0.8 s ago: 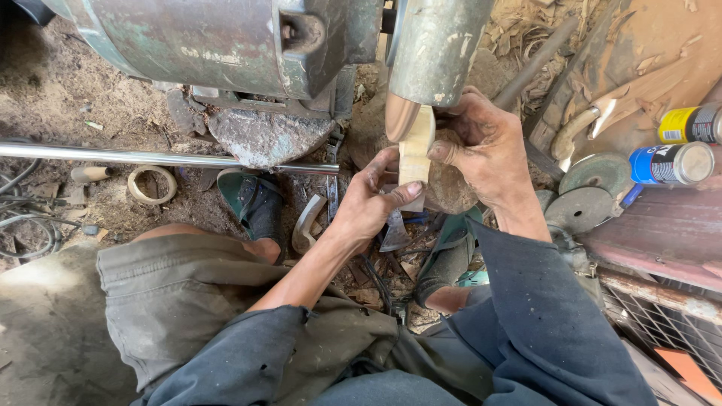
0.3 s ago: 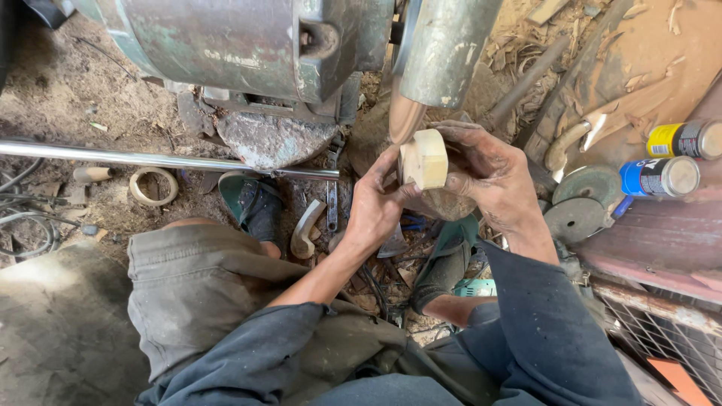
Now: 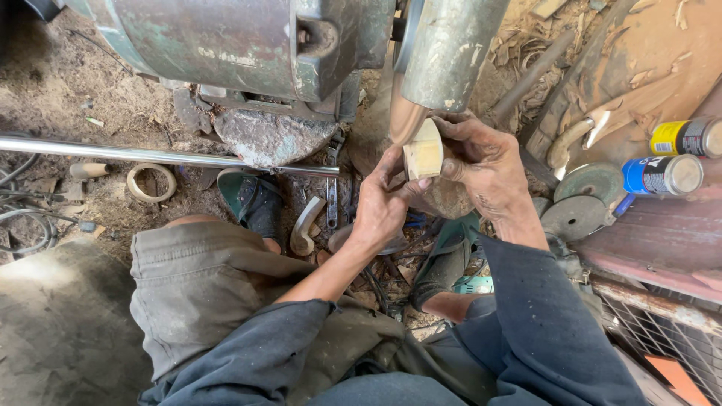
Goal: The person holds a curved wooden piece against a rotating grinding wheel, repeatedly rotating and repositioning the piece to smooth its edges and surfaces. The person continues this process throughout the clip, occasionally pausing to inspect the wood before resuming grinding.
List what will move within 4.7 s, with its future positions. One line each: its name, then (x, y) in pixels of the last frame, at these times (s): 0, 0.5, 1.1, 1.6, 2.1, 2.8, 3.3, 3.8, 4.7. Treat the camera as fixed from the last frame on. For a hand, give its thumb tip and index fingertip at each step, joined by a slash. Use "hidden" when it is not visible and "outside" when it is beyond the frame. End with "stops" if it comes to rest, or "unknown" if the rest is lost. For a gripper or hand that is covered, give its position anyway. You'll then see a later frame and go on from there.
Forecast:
curved pale wooden piece: (423, 151) (428, 151) (423, 161) (421, 162) (437, 189) (424, 149) (419, 136) (420, 137) (416, 165)
left hand: (428, 183)/(407, 139) (437, 187)/(418, 144) (436, 193)/(425, 167) (424, 202)/(410, 167) (405, 200)/(434, 153) (439, 188)/(426, 161) (440, 164)/(424, 136) (437, 158)/(423, 139) (430, 220)/(411, 184)
right hand: (441, 167)/(440, 127) (449, 158)/(443, 120) (441, 150)/(438, 109) (466, 137)/(438, 128) (454, 174)/(437, 160) (444, 96)/(442, 71) (436, 71)/(436, 58) (438, 71)/(446, 45) (436, 114)/(439, 85)

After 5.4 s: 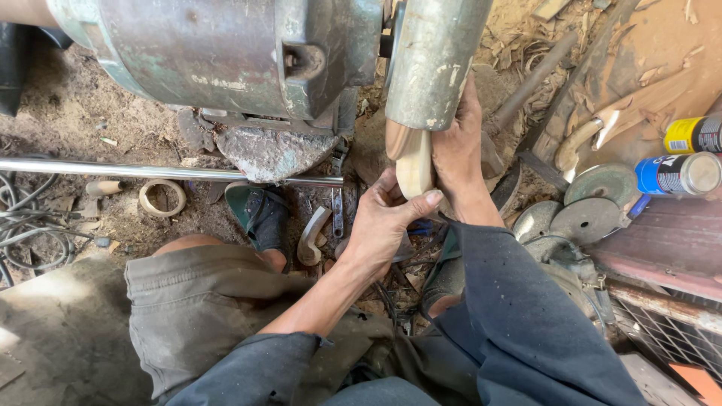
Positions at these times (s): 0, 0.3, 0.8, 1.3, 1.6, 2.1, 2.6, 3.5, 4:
curved pale wooden piece: (414, 161) (418, 157) (420, 155) (412, 159) (408, 171) (410, 185) (410, 168) (433, 197) (444, 149)
left hand: (435, 196)/(423, 170) (436, 183)/(423, 163) (438, 176)/(423, 152) (429, 185)/(420, 162) (428, 207)/(417, 180) (429, 248)/(413, 204) (435, 197)/(425, 178) (418, 209)/(428, 192) (417, 187)/(417, 181)
right hand: (421, 96)/(434, 66) (433, 84)/(443, 57) (446, 72)/(447, 64) (429, 90)/(441, 69) (425, 113)/(431, 91) (426, 161)/(425, 125) (424, 114)/(427, 78) (461, 226)/(457, 209) (456, 163)/(444, 136)

